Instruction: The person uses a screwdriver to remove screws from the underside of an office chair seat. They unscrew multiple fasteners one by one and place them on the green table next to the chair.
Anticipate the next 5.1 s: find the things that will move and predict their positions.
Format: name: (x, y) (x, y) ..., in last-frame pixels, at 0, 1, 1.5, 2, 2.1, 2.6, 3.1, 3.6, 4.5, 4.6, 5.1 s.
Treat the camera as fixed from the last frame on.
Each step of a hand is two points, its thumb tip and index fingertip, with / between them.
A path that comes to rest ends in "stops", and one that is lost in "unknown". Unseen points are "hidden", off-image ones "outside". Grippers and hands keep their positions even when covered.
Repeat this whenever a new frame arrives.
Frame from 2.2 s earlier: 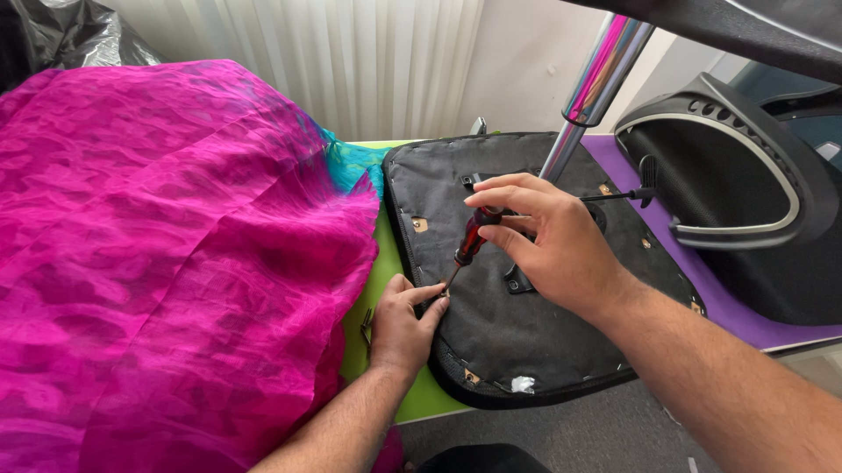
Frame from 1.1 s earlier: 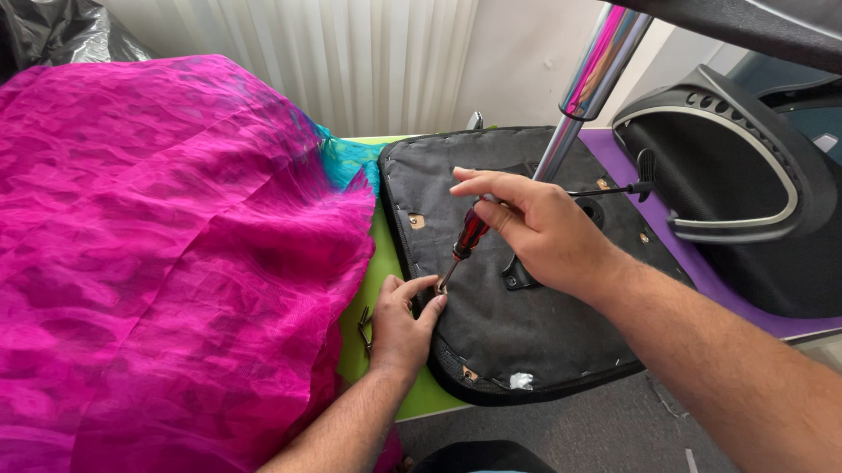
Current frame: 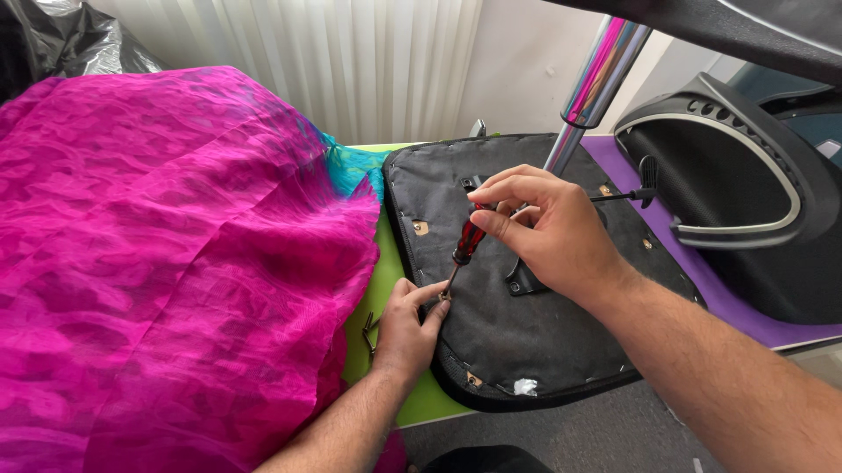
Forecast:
left hand: (447, 307)/(447, 286) (449, 305)/(447, 286) (448, 305)/(445, 291) (449, 305)/(447, 287) (449, 306)/(447, 290) (447, 305)/(446, 283) (447, 304)/(445, 292) (447, 305)/(447, 288) (445, 304)/(439, 301) (446, 300)/(439, 283) (446, 304)/(446, 289)

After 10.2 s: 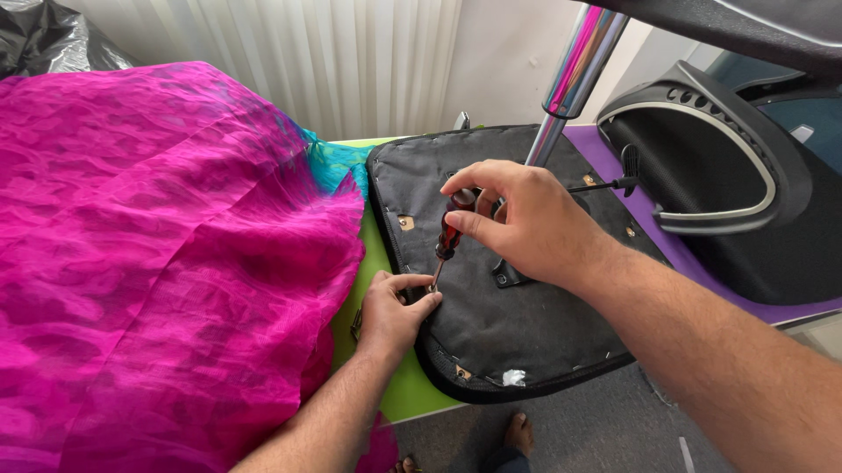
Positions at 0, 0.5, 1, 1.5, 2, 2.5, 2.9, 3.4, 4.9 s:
right hand: (459, 225)/(456, 200) (460, 217)/(436, 200) (449, 221)/(435, 199) (447, 213)/(455, 195) (452, 229)/(423, 215) (450, 213)/(445, 194) (467, 212)/(450, 195) (454, 207)/(449, 190) (460, 213)/(453, 190)

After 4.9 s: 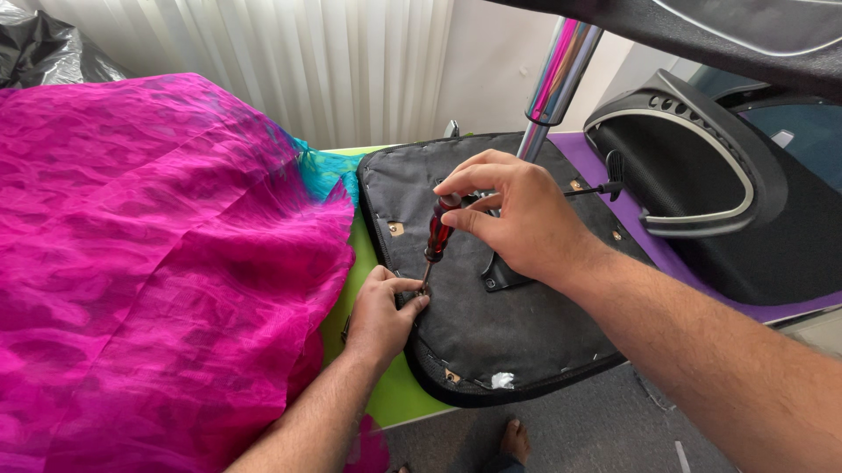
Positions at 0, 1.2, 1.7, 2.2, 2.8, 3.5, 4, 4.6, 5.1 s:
left hand: (427, 301)/(422, 287) (430, 316)/(405, 288) (428, 319)/(389, 275) (427, 318)/(386, 270) (428, 316)/(386, 269) (428, 317)/(387, 269) (427, 316)/(387, 270) (427, 315)/(415, 288) (428, 314)/(418, 288)
right hand: (445, 218)/(437, 196) (443, 218)/(437, 200) (437, 217)/(438, 191) (436, 217)/(438, 206) (446, 207)/(432, 198) (456, 202)/(439, 182) (438, 210)/(440, 199) (448, 209)/(432, 196) (447, 209)/(448, 222)

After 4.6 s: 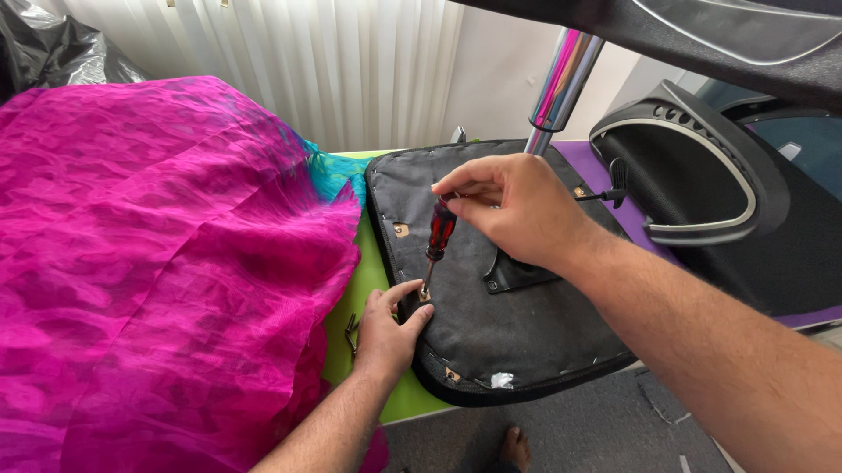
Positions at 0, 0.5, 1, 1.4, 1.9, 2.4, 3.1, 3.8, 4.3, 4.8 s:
right hand: (453, 207)/(438, 195) (452, 207)/(452, 221) (448, 262)/(440, 249) (439, 255)/(455, 240) (445, 248)/(462, 238) (452, 248)/(455, 227) (448, 243)/(446, 225) (428, 243)/(440, 215) (437, 246)/(439, 221) (444, 232)/(449, 213)

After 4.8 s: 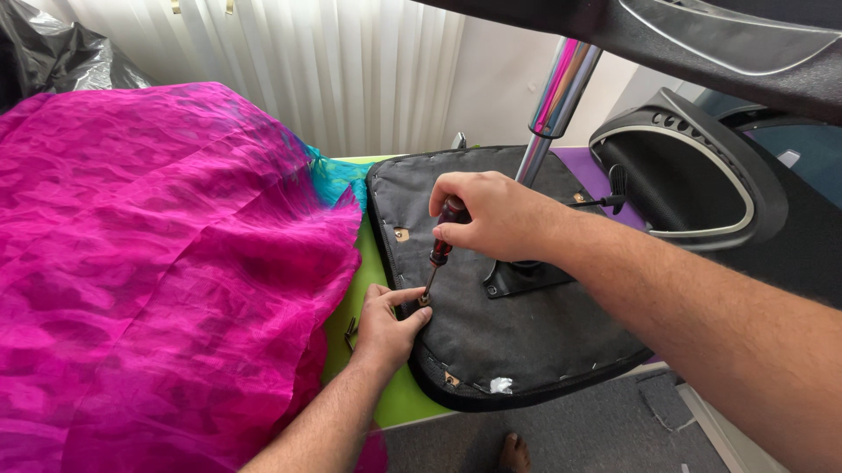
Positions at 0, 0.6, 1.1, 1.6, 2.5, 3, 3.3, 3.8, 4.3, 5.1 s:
right hand: (441, 234)/(446, 217) (438, 240)/(444, 224) (441, 244)/(449, 219) (447, 245)/(468, 223) (438, 242)/(458, 225) (441, 252)/(451, 229) (433, 238)/(456, 228) (440, 233)/(470, 226) (447, 239)/(466, 226) (441, 250)/(447, 231)

